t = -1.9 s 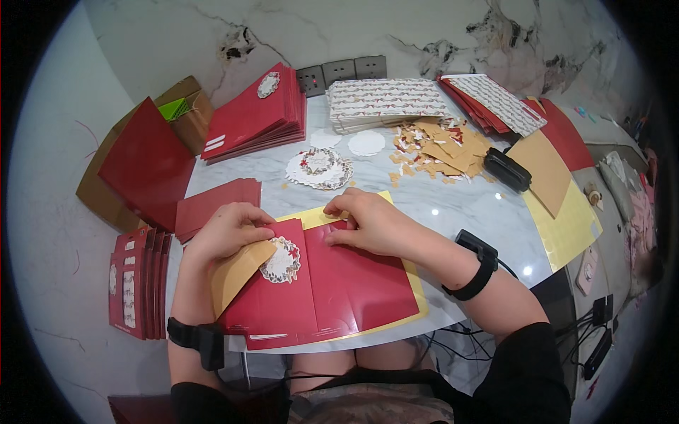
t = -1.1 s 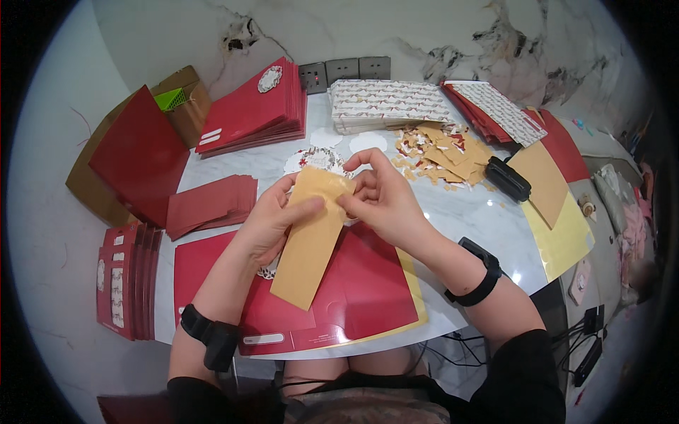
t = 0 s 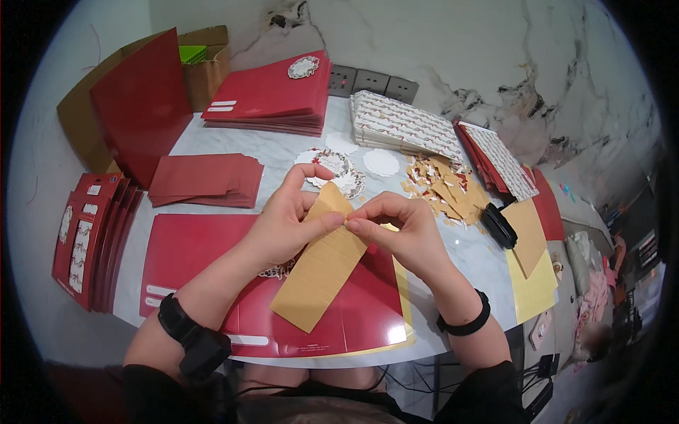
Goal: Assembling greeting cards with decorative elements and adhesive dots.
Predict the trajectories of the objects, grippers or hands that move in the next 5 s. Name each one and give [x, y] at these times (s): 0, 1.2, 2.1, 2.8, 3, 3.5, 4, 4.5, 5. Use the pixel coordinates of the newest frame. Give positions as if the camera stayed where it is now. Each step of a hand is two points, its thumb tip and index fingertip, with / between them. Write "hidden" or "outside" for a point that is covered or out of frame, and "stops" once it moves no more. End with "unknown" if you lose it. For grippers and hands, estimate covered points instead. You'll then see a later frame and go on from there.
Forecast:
tan adhesive dot sheet: [320, 260] [307, 228] [298, 219] [297, 216] [297, 216] [296, 233] [294, 254] [288, 268] [287, 274]
floral wreath cutout: [331, 164] [331, 164] [331, 164] [331, 164] [331, 164] [344, 186] [353, 198] [349, 192] [358, 211]
small adhesive square: [347, 220] [365, 251] hidden [363, 252] stops
left hand: [340, 212]/[327, 180] [295, 171]/[290, 166] [270, 165]/[271, 162] [269, 166]/[270, 164] [268, 166]/[268, 163] [290, 177]/[294, 157] [308, 172]/[314, 177] [325, 191]/[328, 206] [334, 212]/[334, 216]
right hand: [352, 227]/[353, 221] [369, 250]/[373, 252] [369, 263]/[373, 259] [430, 198]/[429, 195] [430, 190]/[431, 184] [348, 208]/[346, 190] [365, 185]/[366, 177] [362, 194]/[363, 182] [387, 199]/[368, 173]

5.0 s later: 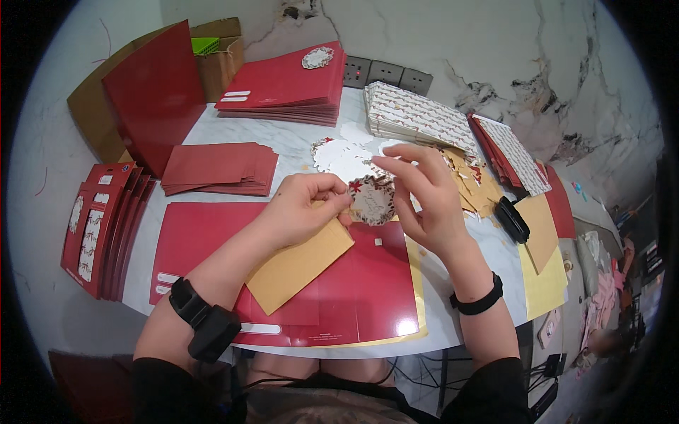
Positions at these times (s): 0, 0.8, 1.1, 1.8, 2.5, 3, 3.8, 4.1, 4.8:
tan adhesive dot sheet: [300, 263] [292, 268] [293, 270] [298, 281] [300, 284] [285, 276] [269, 245] [258, 248] [262, 240]
glossy red card: [348, 286] [348, 286] [348, 286] [348, 286] [348, 286] [349, 290] [354, 281] [353, 282] [330, 269]
floral wreath cutout: [372, 200] [373, 222] [385, 272] [380, 259] [378, 259] [379, 259] [377, 256] [375, 253] [352, 233]
left hand: [348, 201]/[348, 205] [353, 219]/[345, 222] [354, 220]/[350, 224] [354, 251]/[368, 238] [362, 253]/[373, 243] [345, 254]/[339, 237] [314, 190]/[303, 186] [307, 195]/[296, 194] [315, 165]/[308, 187]
right hand: [402, 188]/[383, 162] [384, 210]/[385, 206] [399, 253]/[401, 250] [391, 245]/[399, 245] [388, 248]/[400, 237] [396, 235]/[395, 220] [392, 223]/[392, 213] [395, 211]/[398, 208] [372, 197]/[380, 197]

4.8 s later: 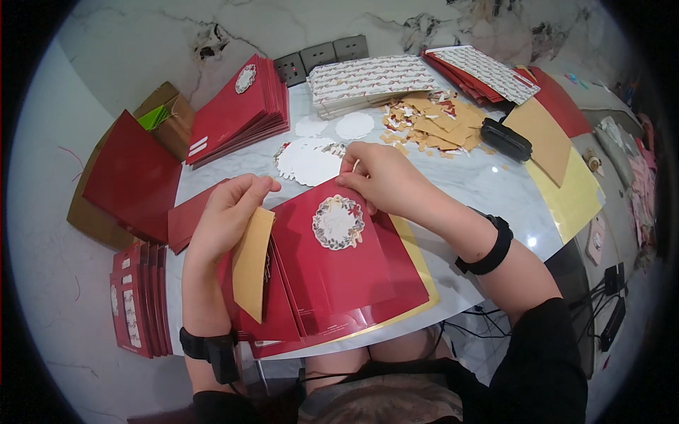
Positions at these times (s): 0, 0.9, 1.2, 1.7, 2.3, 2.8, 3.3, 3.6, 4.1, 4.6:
tan adhesive dot sheet: [253, 262] [294, 233] [305, 243] [300, 254] [311, 258] [315, 259] [278, 229] stops
glossy red card: [315, 267] [257, 297] stops
floral wreath cutout: [338, 223] [287, 254] [276, 261] stops
small adhesive square: hidden hidden hidden hidden [332, 195] [331, 192] [358, 220] stops
left hand: [269, 179]/[277, 199] [295, 191]/[274, 166] [308, 207]/[281, 172] [300, 200]/[277, 173] [298, 198]/[288, 181] [303, 190]/[308, 191] [225, 160]/[245, 172] [221, 163]/[242, 175] [224, 163]/[244, 176] [221, 164]/[241, 169]
right hand: [340, 181]/[349, 178] [325, 187]/[328, 179] [322, 189]/[324, 183] [316, 211]/[316, 203] [340, 189]/[341, 191] [339, 188]/[343, 190] [373, 220]/[377, 212] [372, 225]/[371, 217] [382, 232]/[381, 224] [377, 231]/[374, 224]

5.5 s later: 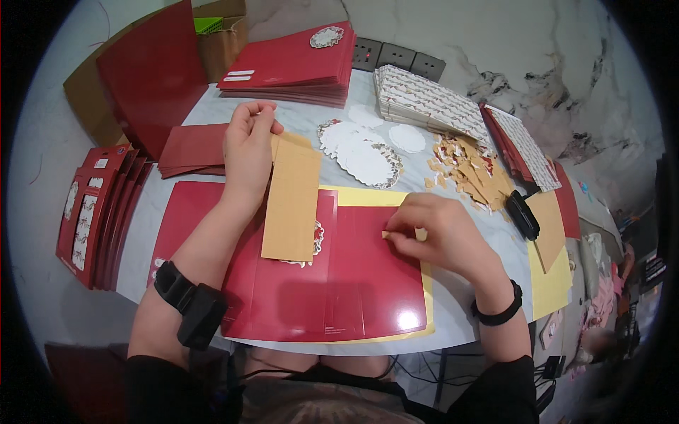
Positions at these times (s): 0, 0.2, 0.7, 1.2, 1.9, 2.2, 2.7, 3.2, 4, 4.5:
tan adhesive dot sheet: [292, 197] [291, 197] [290, 194] [260, 175] stops
floral wreath cutout: [368, 161] [368, 161] [368, 161] [366, 159] [393, 161] [388, 175] [421, 201] [403, 263] [390, 248] [389, 249]
white scalloped paper disc: hidden hidden hidden hidden hidden [384, 193] [372, 204] [364, 180] stops
left hand: [268, 108]/[274, 107] [268, 108]/[274, 109] [266, 108]/[272, 108] [255, 107]/[251, 99] [348, 193]/[366, 176] [352, 188]/[372, 170] [358, 200]/[369, 197] [355, 226]/[356, 220] [353, 244]/[381, 229] [360, 251]/[384, 235]
right hand: [402, 231]/[406, 226] [394, 242]/[400, 238] [453, 186]/[458, 185] [386, 188]/[386, 172] [412, 166]/[417, 158] [408, 166]/[409, 166] [427, 180]/[425, 171] [403, 247]/[407, 244] [400, 233]/[406, 233] [400, 236]/[413, 237]

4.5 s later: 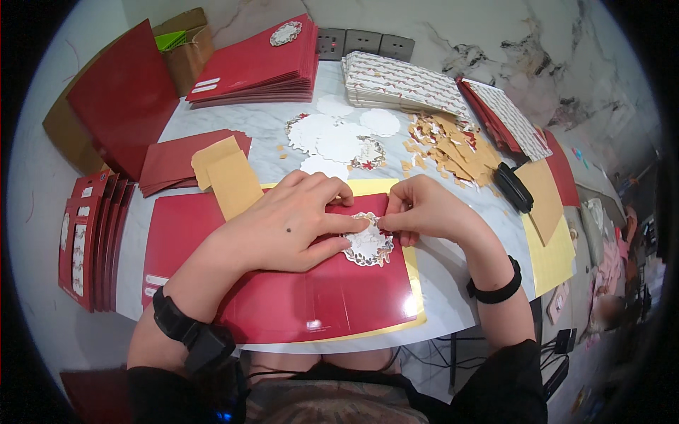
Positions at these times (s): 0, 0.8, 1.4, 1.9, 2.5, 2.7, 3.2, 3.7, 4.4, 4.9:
glossy red card: [342, 278] [333, 267] [324, 259] [329, 264] [317, 277] stops
floral wreath cutout: [367, 240] [368, 237] [361, 217] [371, 223] [308, 243] stops
small adhesive square: hidden hidden hidden hidden hidden [343, 198] [344, 222] [366, 201] [358, 226] [359, 226]
left hand: [339, 245]/[362, 226] [311, 190]/[308, 184] [309, 183]/[300, 184] [292, 163]/[285, 169] [322, 185]/[307, 179] [335, 200]/[317, 196] [339, 229]/[312, 211] [342, 227]/[323, 223] [330, 212]/[330, 205] [327, 210]/[336, 201]
right hand: [381, 225]/[395, 224] [381, 200]/[388, 193] [375, 170]/[381, 166] [388, 189]/[392, 181] [350, 196]/[345, 173] [349, 197]/[346, 190] [350, 217]/[347, 219] [374, 214]/[372, 210] [371, 233]/[374, 225] [371, 234]/[373, 226]

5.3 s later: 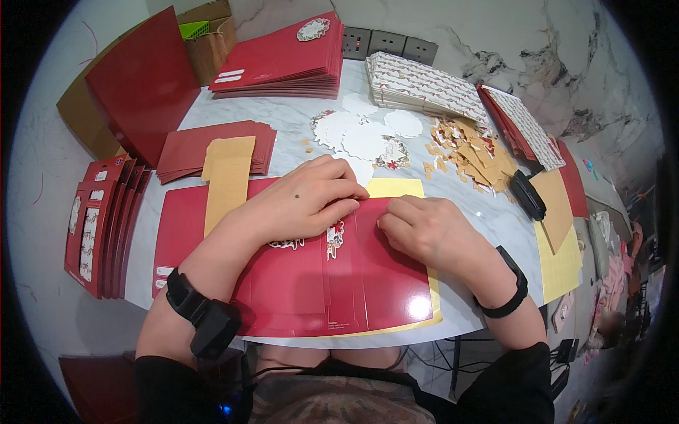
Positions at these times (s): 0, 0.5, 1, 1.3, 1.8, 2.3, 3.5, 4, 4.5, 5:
floral wreath cutout: [363, 142] [363, 142] [365, 139] [336, 146] [364, 199] [389, 184] [382, 243] stops
left hand: [350, 207]/[360, 196] [342, 185]/[355, 168] [339, 181]/[335, 150] [329, 152]/[324, 127] [343, 197]/[355, 196] [358, 198]/[375, 162] [357, 222]/[374, 207] [352, 230]/[376, 227] [365, 243]/[373, 230] [345, 213]/[355, 209]
right hand: [394, 235]/[396, 227] [385, 233]/[390, 229] [446, 170]/[450, 168] [447, 169]/[444, 160] [402, 185]/[401, 166] [405, 195]/[418, 180] [399, 232]/[402, 226] [400, 230]/[403, 226] [404, 220]/[406, 216] [403, 214]/[402, 196]

